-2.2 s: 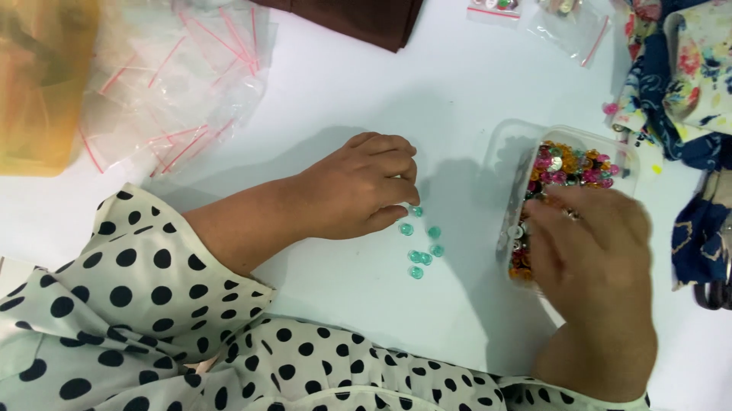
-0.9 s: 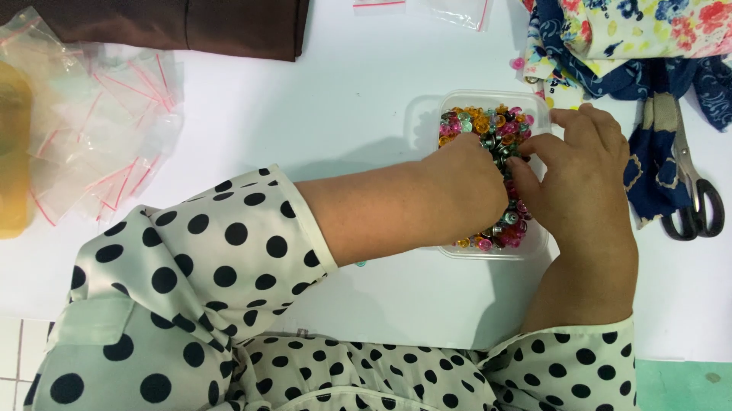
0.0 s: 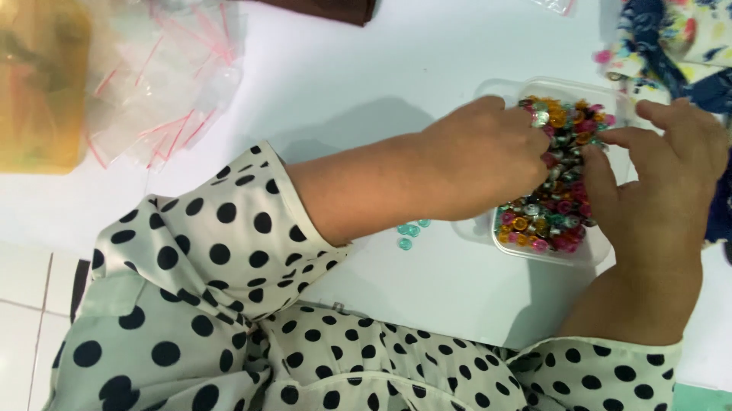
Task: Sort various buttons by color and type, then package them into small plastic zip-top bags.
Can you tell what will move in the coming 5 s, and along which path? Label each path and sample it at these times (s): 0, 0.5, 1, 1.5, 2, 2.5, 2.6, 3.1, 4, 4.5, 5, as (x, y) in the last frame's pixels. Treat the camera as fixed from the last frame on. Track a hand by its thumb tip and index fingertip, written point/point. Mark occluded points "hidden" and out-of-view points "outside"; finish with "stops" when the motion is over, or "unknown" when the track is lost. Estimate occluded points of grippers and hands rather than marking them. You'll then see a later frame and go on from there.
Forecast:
bunch of translucent teal buttons: (409, 232) (409, 232) (394, 200) (385, 179) (400, 177) (396, 190) (401, 194) (401, 194) (400, 195) (387, 188) (400, 193)
left hand: (493, 163)/(493, 181) (365, 172)/(367, 171) (373, 198)/(386, 161) (356, 175)/(369, 136) (371, 187)/(382, 145) (365, 201)/(368, 161) (364, 205)/(370, 162) (359, 207)/(367, 157) (356, 210)/(375, 166) (342, 194)/(356, 153) (340, 192)/(354, 153)
right hand: (591, 141)/(607, 135) (398, 205)/(400, 205) (379, 236)/(378, 206) (354, 173)/(352, 136) (379, 189)/(399, 138) (382, 200)/(386, 166) (383, 206)/(391, 160) (399, 202)/(407, 160) (390, 191)/(390, 169) (364, 211)/(371, 194) (361, 211)/(364, 209)

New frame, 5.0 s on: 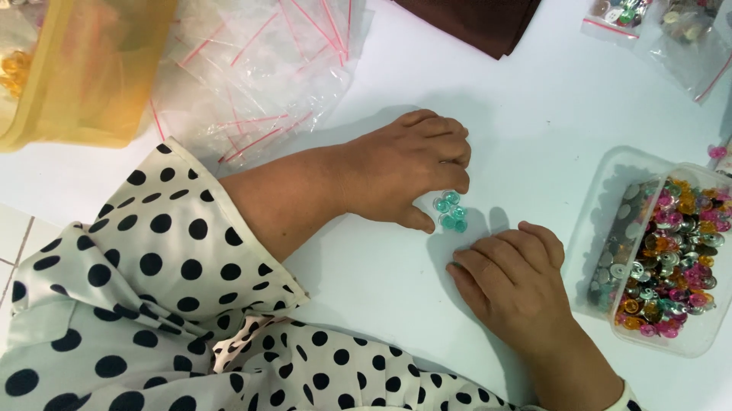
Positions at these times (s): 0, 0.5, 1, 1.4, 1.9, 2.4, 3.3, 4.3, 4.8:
small clear zip-top bag with red seal: hidden hidden hidden hidden hidden hidden (268, 108) (360, 94) outside
left hand: (426, 225)/(456, 188) (470, 283)/(477, 263) (686, 304)/(711, 301) (574, 267)/(634, 225) (480, 219)/(521, 155) (507, 270)/(527, 222) (288, 223)/(292, 165) (320, 244)/(326, 226) unknown
right hand: (453, 255)/(460, 255) (483, 274)/(482, 280) (696, 300)/(705, 306) (640, 297)/(660, 294) (448, 264)/(488, 204) (421, 207)/(430, 166) (299, 118)/(287, 98) (389, 72)/(390, 71) outside

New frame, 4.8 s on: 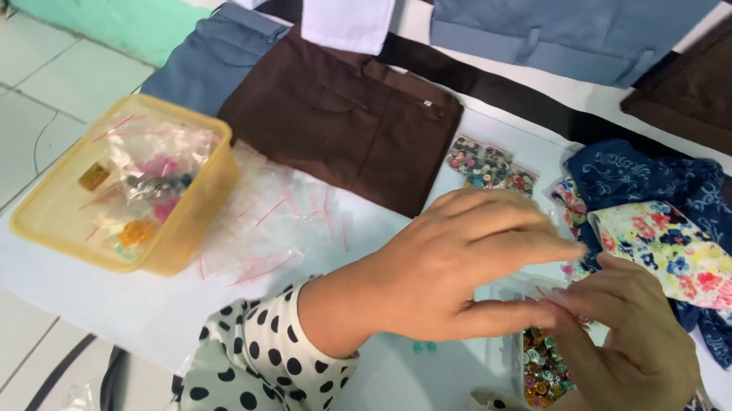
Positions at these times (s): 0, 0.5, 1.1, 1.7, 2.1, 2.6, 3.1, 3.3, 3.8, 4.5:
small clear zip-top bag with red seal: (535, 288) (539, 262) (510, 257) (501, 273) (495, 277) (490, 268) (488, 260) (482, 260) (474, 244) (460, 253)
left hand: (554, 317)/(578, 251) (522, 260)/(517, 262) (504, 257)/(507, 267) (500, 283)/(507, 277) (493, 315)/(491, 281) (498, 304)/(506, 255) (484, 296)/(530, 208) (477, 301)/(525, 208) (479, 286)/(503, 241) (437, 277)/(440, 218)
right hand: (541, 297)/(549, 294) (542, 280)/(571, 267) (507, 288)/(511, 272) (506, 287)/(504, 283) (517, 282)/(500, 288) (506, 287)/(494, 267) (510, 266)/(489, 280) (497, 271)/(481, 278) (495, 263)/(479, 263) (549, 314)/(544, 311)

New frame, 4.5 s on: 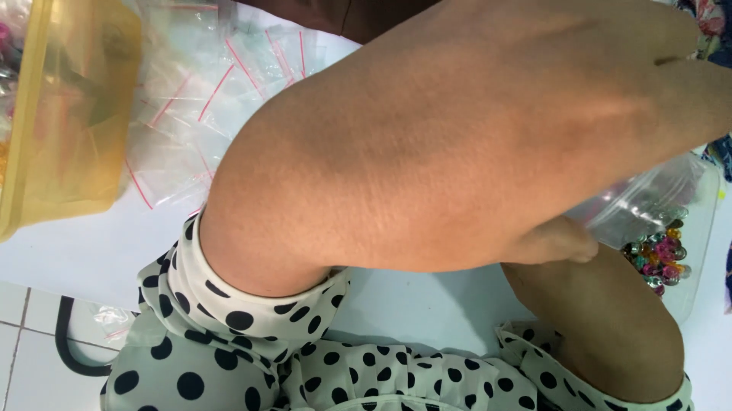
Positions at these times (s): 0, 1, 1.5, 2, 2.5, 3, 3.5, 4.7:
small clear zip-top bag with red seal: (635, 205) (593, 199) (577, 207) (618, 247) (618, 238) (605, 214) (643, 184) (591, 183)
left hand: (547, 228)/(592, 122) (551, 240)/(630, 159) (554, 256)/(610, 183) (583, 282)/(638, 225) (570, 288)/(642, 210) (588, 287)/(678, 196) (639, 291)/outside (572, 235)/(619, 164)
right hand: (654, 210)/(647, 207) (464, 205)/(469, 212) (704, 297)/(677, 301) (649, 288)/(664, 294) (475, 267)/(480, 272) (718, 404)/outside (684, 275)/(729, 280) (654, 229)/(669, 231)

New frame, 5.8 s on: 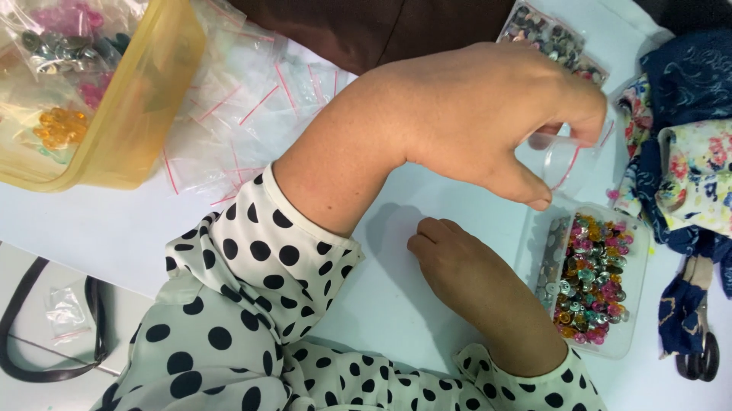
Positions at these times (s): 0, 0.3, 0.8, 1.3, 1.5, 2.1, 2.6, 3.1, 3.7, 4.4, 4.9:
small clear zip-top bag with red seal: (551, 160) (548, 170) (573, 188) (576, 179) (573, 172) (601, 238) (673, 178) outside outside outside outside
bunch of translucent teal buttons: (436, 258) (436, 258) (436, 258) hidden hidden hidden (653, 261) outside outside (721, 190) (723, 210)
left hand: (541, 207)/(568, 152) (537, 211)/(569, 162) (559, 223)/(588, 178) (564, 229)/(624, 175) (560, 220)/(629, 168) (575, 271)/(638, 231) (674, 189)/outside (724, 198)/outside (731, 187)/outside (683, 187)/outside (694, 186)/outside
right hand: (439, 254)/(433, 264) (517, 260)/(523, 261) (604, 251)/(623, 250) (435, 282)/(424, 272) (444, 282)/(427, 280) (645, 265)/(679, 291) (682, 250)/outside outside (704, 179)/outside outside outside

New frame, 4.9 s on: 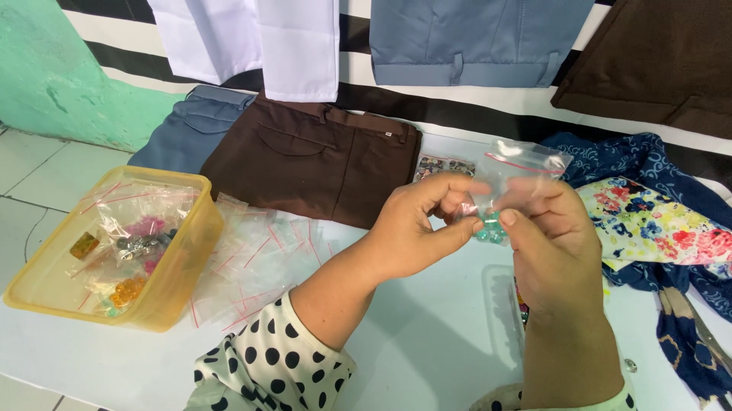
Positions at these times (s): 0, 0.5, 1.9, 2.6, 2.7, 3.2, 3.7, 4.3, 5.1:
small clear zip-top bag with red seal: (515, 188) (499, 195) (492, 225) (494, 231) (490, 233) (476, 235) (481, 244) (473, 247) (204, 410)
bunch of translucent teal buttons: (489, 228) (475, 233) (478, 252) (477, 253) (475, 255) (462, 254) (469, 265) (457, 268) outside
left hand: (478, 222)/(484, 190) (472, 213)/(473, 198) (470, 211)/(471, 206) (475, 214)/(483, 210) (475, 216)/(488, 199) (466, 204)/(473, 201) (474, 220)/(473, 220) (459, 219)/(468, 220) (144, 408)/(152, 393)
right hand: (506, 217)/(514, 187) (490, 225)/(503, 195) (505, 231)/(516, 219) (525, 229)/(539, 214) (528, 225)/(538, 218) (517, 234)/(527, 222) (520, 234)/(528, 227) (516, 232)/(527, 228) (259, 359)/(253, 362)

